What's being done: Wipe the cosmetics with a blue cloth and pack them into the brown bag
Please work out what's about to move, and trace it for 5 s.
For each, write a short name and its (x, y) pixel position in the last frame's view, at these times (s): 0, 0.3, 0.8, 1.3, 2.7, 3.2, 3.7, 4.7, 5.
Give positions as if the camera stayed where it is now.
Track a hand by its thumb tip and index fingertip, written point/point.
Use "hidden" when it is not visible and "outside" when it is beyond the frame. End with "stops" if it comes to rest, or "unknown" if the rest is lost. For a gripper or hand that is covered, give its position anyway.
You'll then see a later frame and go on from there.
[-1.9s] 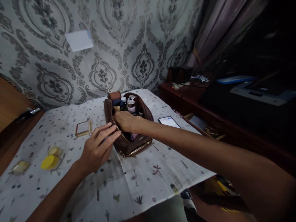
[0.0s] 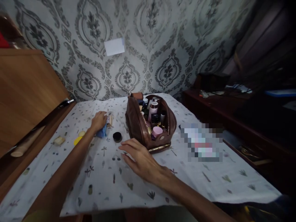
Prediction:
blue cloth: (102, 131) (102, 133) (99, 139) (103, 130) (90, 151) (88, 155) (103, 167) (96, 147) (96, 146)
square gold glitter compact: (109, 120) (109, 120) (104, 129) (106, 118) (102, 147) (104, 148) stops
left hand: (106, 116)/(107, 114) (108, 117)/(105, 118) (104, 123)/(101, 124) (109, 114)/(106, 113) (90, 129)/(94, 130) (76, 131)/(86, 131) (111, 155)/(114, 144) (101, 139)/(101, 139) (99, 136)/(102, 137)
right hand: (123, 154)/(118, 151) (114, 144)/(111, 136) (117, 142)/(113, 134) (117, 142)/(114, 134) (108, 152)/(107, 145) (104, 154)/(104, 146) (106, 154)/(105, 155) (107, 149)/(106, 145) (106, 149)/(106, 144)

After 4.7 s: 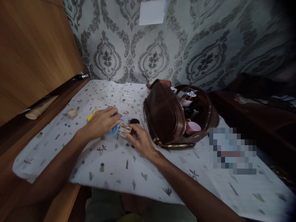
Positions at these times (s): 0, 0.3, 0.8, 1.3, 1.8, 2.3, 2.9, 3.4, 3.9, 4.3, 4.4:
blue cloth: (115, 128) (114, 127) (114, 127) (126, 132) (115, 129) (114, 129) (117, 128) (115, 126) (118, 129) (116, 132) (116, 131)
square gold glitter compact: (124, 130) (124, 130) (127, 127) (132, 131) (130, 129) (129, 133) (134, 129) stops
left hand: (122, 121)/(119, 121) (119, 117)/(120, 119) (119, 114)/(124, 115) (128, 126)/(133, 124) (123, 119)/(125, 120) (123, 118)/(126, 118) (125, 121)/(127, 120) (123, 117)/(125, 117) (125, 120)/(128, 119) (125, 122)/(126, 123) (125, 122)/(127, 121)
right hand: (125, 133)/(124, 129) (124, 133)/(124, 127) (129, 131)/(131, 127) (129, 132)/(130, 127) (132, 130)/(132, 125) (129, 135)/(128, 128) (136, 126)/(134, 125) (129, 132)/(133, 123) (131, 127)/(133, 124) (137, 122)/(137, 122) (138, 122)/(136, 124)

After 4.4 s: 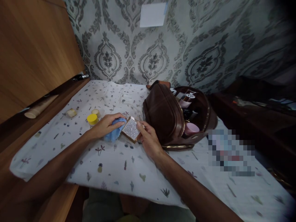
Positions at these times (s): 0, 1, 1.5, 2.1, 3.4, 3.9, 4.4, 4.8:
blue cloth: (115, 131) (132, 127) (123, 123) (115, 131) (124, 124) (117, 134) (130, 139) (115, 140)
square gold glitter compact: (132, 129) (132, 132) (127, 130) (126, 130) (129, 132) (129, 130) (128, 129) (126, 130)
left hand: (125, 122)/(126, 121) (132, 133)/(134, 131) (125, 123)/(126, 121) (116, 132)/(115, 130) (129, 123)/(128, 123) (124, 129)/(123, 127) (128, 143)/(131, 143) (119, 141)/(122, 139)
right hand: (137, 122)/(135, 124) (136, 122)/(129, 125) (134, 123)/(128, 124) (135, 123)/(128, 123) (134, 124)/(129, 124) (134, 124)/(129, 124) (135, 124)/(129, 127) (132, 127)/(128, 124)

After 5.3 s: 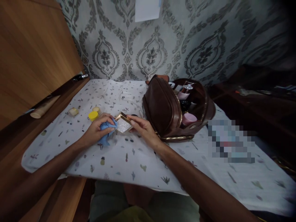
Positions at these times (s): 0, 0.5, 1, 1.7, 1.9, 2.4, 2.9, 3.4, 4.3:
blue cloth: (106, 131) (121, 139) (120, 131) (116, 125) (109, 129) (124, 127) (125, 140) (107, 134) (123, 139)
square gold glitter compact: (123, 123) (124, 130) (125, 131) (122, 131) (121, 131) (124, 132) (121, 131) stops
left hand: (115, 127)/(114, 126) (117, 141)/(121, 143) (123, 128)/(126, 127) (117, 121)/(119, 121) (114, 121)/(115, 122) (126, 124)/(128, 124) (123, 143)/(128, 143) (111, 130)/(113, 129) (126, 141)/(127, 141)
right hand: (130, 122)/(125, 117) (130, 122)/(129, 118) (132, 120)/(126, 120) (127, 126)/(124, 121) (128, 126)/(124, 120) (130, 124)/(123, 120) (129, 124)/(124, 120) (127, 126)/(124, 123) (127, 126)/(125, 123)

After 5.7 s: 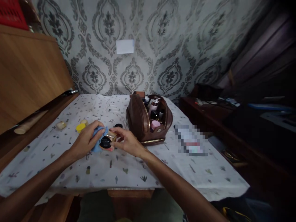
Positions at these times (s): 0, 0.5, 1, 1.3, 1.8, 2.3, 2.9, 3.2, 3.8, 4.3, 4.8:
blue cloth: (98, 139) (131, 119) hidden hidden hidden (130, 116) hidden hidden hidden hidden hidden
square gold glitter compact: (107, 141) (160, 115) (164, 104) (159, 108) (152, 115) (146, 115) (148, 117) (145, 116) hidden hidden hidden
left hand: (105, 129)/(104, 131) (137, 108)/(142, 106) (136, 118)/(147, 113) (135, 119)/(148, 113) (135, 119)/(146, 112) (133, 119)/(144, 113) (133, 119)/(145, 112) stops
right hand: (109, 144)/(108, 133) (165, 121)/(163, 107) (166, 107)/(163, 95) (157, 110)/(155, 99) (152, 114)/(148, 107) (148, 119)/(143, 115) (148, 123)/(147, 119) (147, 125)/(145, 122) (148, 126)/(147, 125) (147, 124)/(143, 122) (145, 120)/(142, 117)

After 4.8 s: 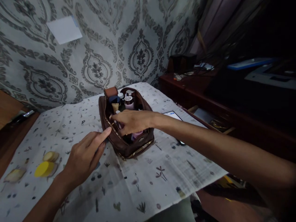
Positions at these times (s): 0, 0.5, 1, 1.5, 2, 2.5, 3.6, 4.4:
blue cloth: hidden (105, 143) (105, 145) (95, 151) (45, 163) (31, 179) hidden (77, 166)
small clear jar of beige cream: (15, 175) (15, 175) (15, 175) (15, 175) (15, 175) hidden hidden (90, 150)
left hand: (103, 143)/(112, 127) (104, 143)/(112, 127) (105, 144)/(113, 127) (94, 154)/(100, 142) (39, 150)/(46, 144) (13, 167)/(19, 162) unknown
right hand: (119, 133)/(115, 129) (136, 131)/(129, 129) (134, 132)/(127, 127) (120, 156)/(118, 163) (83, 178)/(88, 182) (79, 178)/(84, 174) (89, 177)/(83, 179) (84, 162)/(86, 157)

